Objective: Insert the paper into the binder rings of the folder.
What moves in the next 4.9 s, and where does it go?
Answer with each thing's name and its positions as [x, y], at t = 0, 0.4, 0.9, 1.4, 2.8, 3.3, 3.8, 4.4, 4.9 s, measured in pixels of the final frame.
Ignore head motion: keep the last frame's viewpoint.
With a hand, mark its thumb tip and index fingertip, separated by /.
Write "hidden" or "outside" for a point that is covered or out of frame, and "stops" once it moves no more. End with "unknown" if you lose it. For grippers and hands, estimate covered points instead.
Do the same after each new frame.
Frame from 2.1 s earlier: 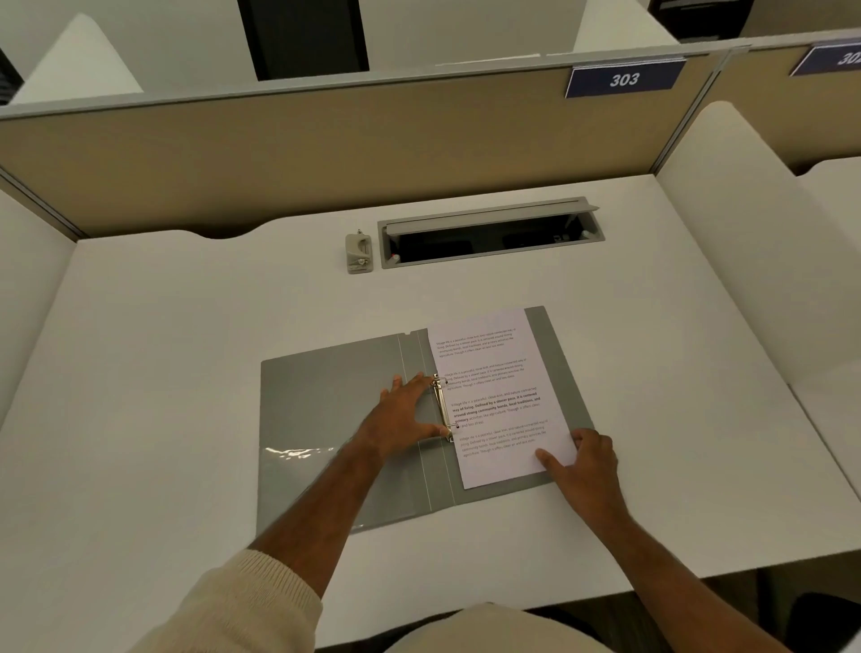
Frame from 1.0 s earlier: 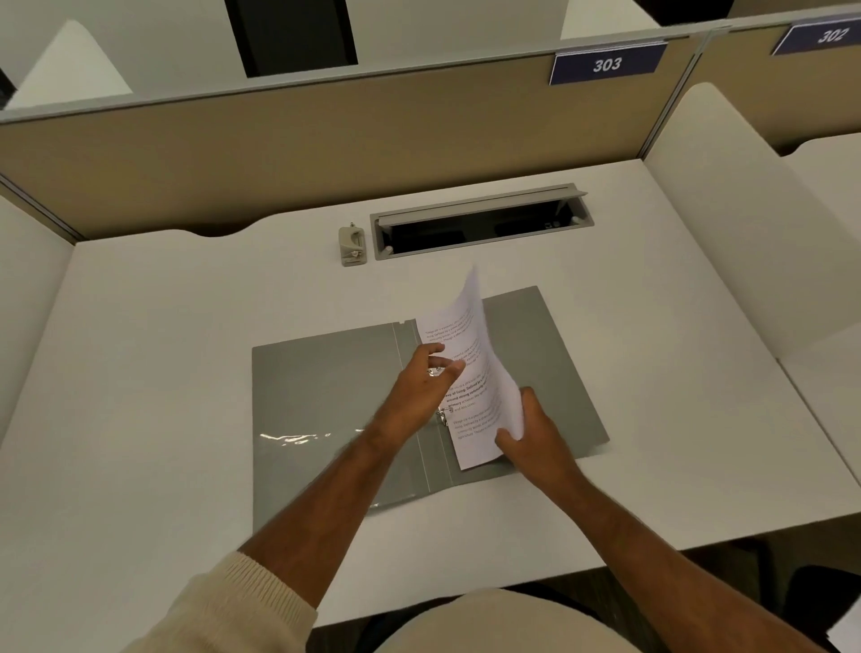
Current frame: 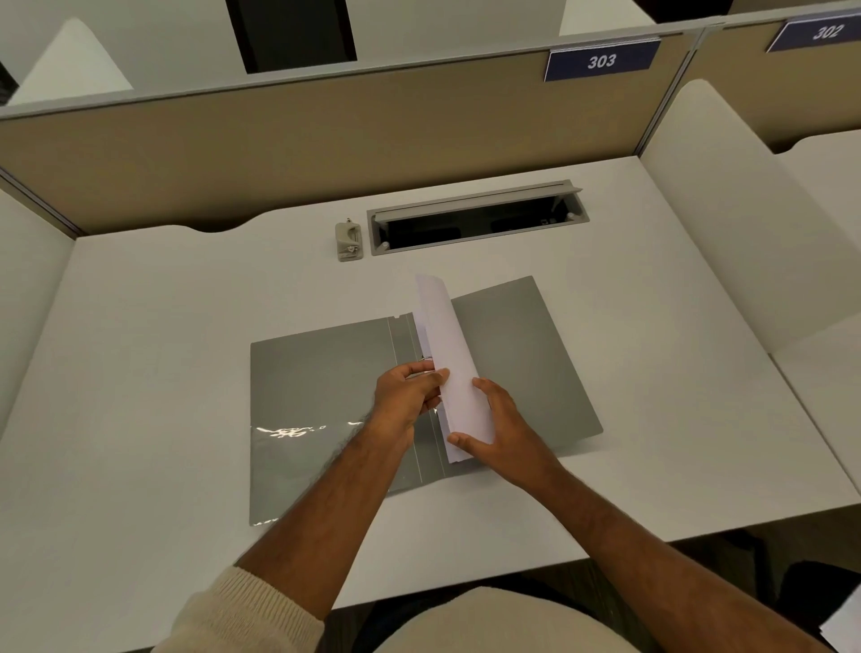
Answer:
stack of printed white paper sheets: [452, 370] [453, 369] [447, 372] [433, 375] [424, 383] [425, 381] [430, 378] [415, 383] [412, 390]
left hand: [447, 372]/[436, 368] [448, 370]/[440, 376] [451, 358]/[422, 383] [402, 352]/[391, 367] [455, 365]/[448, 358] [466, 382]/[452, 367] [433, 374]/[420, 362] [361, 398]/[354, 390] [333, 427]/[328, 420]
right hand: [449, 436]/[475, 383] [445, 438]/[476, 382] [441, 441]/[471, 380] [457, 430]/[486, 376] [464, 418]/[490, 371] stops

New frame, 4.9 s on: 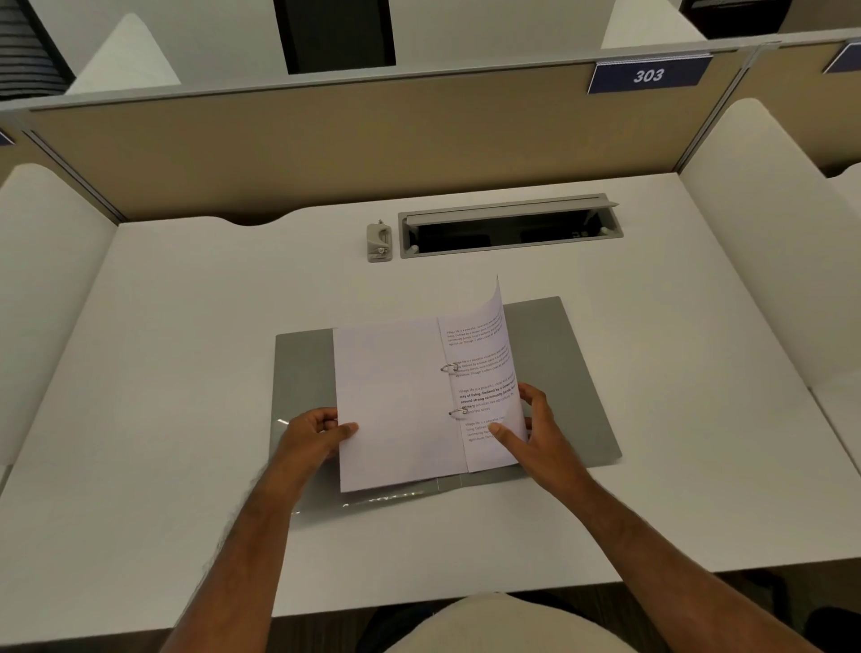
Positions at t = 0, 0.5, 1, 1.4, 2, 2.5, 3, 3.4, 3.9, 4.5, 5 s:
stack of printed white paper sheets: [436, 396] [437, 395] [446, 392] [449, 390] [450, 388] [439, 392] [436, 396] [435, 395] [428, 386] [398, 403] [400, 404]
left hand: [355, 427]/[349, 419] [403, 406]/[397, 400] [490, 398]/[482, 384] [491, 397]/[481, 388] [472, 373]/[459, 381] [384, 382]/[382, 394] [354, 410]/[348, 421] [423, 379]/[420, 392] [448, 368]/[440, 368] [360, 398]/[361, 398] [377, 409]/[337, 401]
right hand: [489, 426]/[512, 387] [485, 436]/[511, 389] [481, 446]/[508, 391] [476, 447]/[506, 389] [485, 428]/[514, 381] [491, 423]/[517, 380] [494, 422]/[517, 381] [479, 427]/[505, 381] [454, 439]/[479, 379] [468, 419]/[479, 384] [453, 415]/[459, 387]

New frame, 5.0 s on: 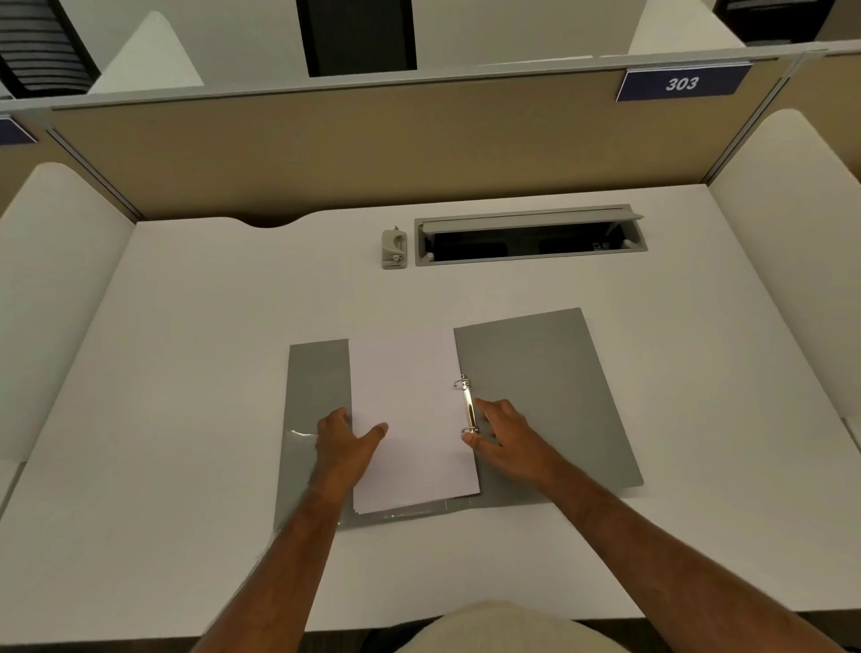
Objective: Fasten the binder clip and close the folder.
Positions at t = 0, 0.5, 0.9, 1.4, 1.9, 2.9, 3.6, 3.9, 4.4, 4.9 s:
stack of printed white paper sheets: [410, 417] [418, 407] [427, 398] [443, 383] [470, 369] [499, 364] [539, 366] [554, 401] stops
left hand: [387, 424]/[347, 413] [405, 423]/[357, 412] [424, 419]/[385, 412] [434, 397]/[421, 390] [473, 393]/[457, 380] [510, 397]/[488, 380] [479, 405]/[479, 394] [418, 405]/[414, 392] [316, 415]/[271, 406] [301, 370]/[305, 395]
right hand: [464, 434]/[472, 404] [465, 434]/[475, 404] [463, 436]/[473, 402] [474, 431]/[480, 398] [493, 415]/[485, 393] [507, 386]/[491, 386] [578, 377]/[548, 390] [606, 375]/[592, 395] [593, 408]/[614, 406] [592, 407]/[611, 403]

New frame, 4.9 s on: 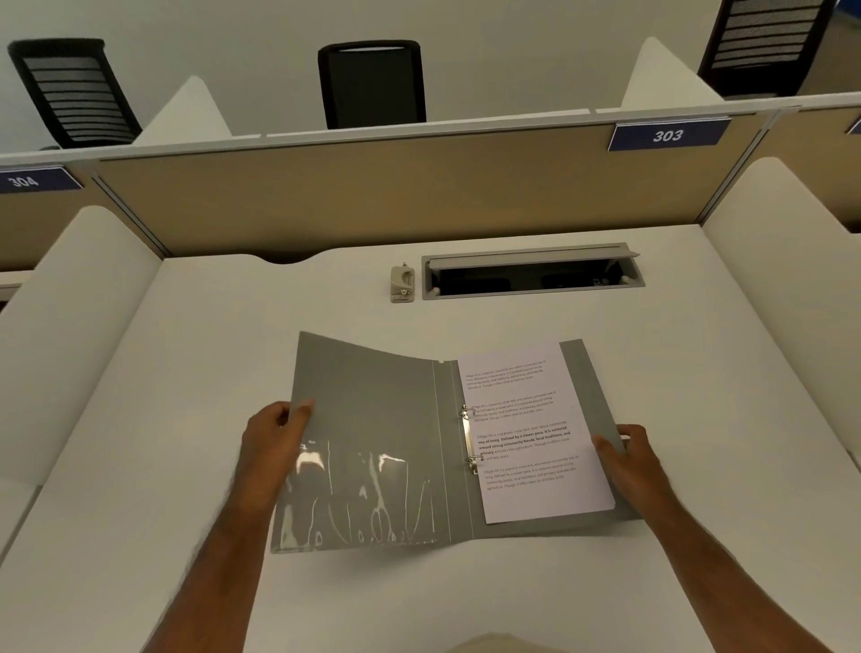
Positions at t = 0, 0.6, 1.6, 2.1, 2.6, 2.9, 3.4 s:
gray ring binder folder: [457, 446] [526, 426] [541, 435] [590, 399] [637, 352] [639, 341] [635, 343]
left hand: [312, 396]/[314, 421] [511, 436]/[496, 391] [490, 446]/[467, 452] [530, 412]/[510, 411] [583, 367]/[558, 364] [592, 356]/[566, 355] [588, 362]/[563, 359]
right hand: [594, 437]/[612, 433] [638, 400]/[603, 419] [593, 451]/[602, 437] [642, 416]/[648, 404] [683, 371]/[687, 362] [687, 356]/[687, 349] [684, 359]/[686, 354]

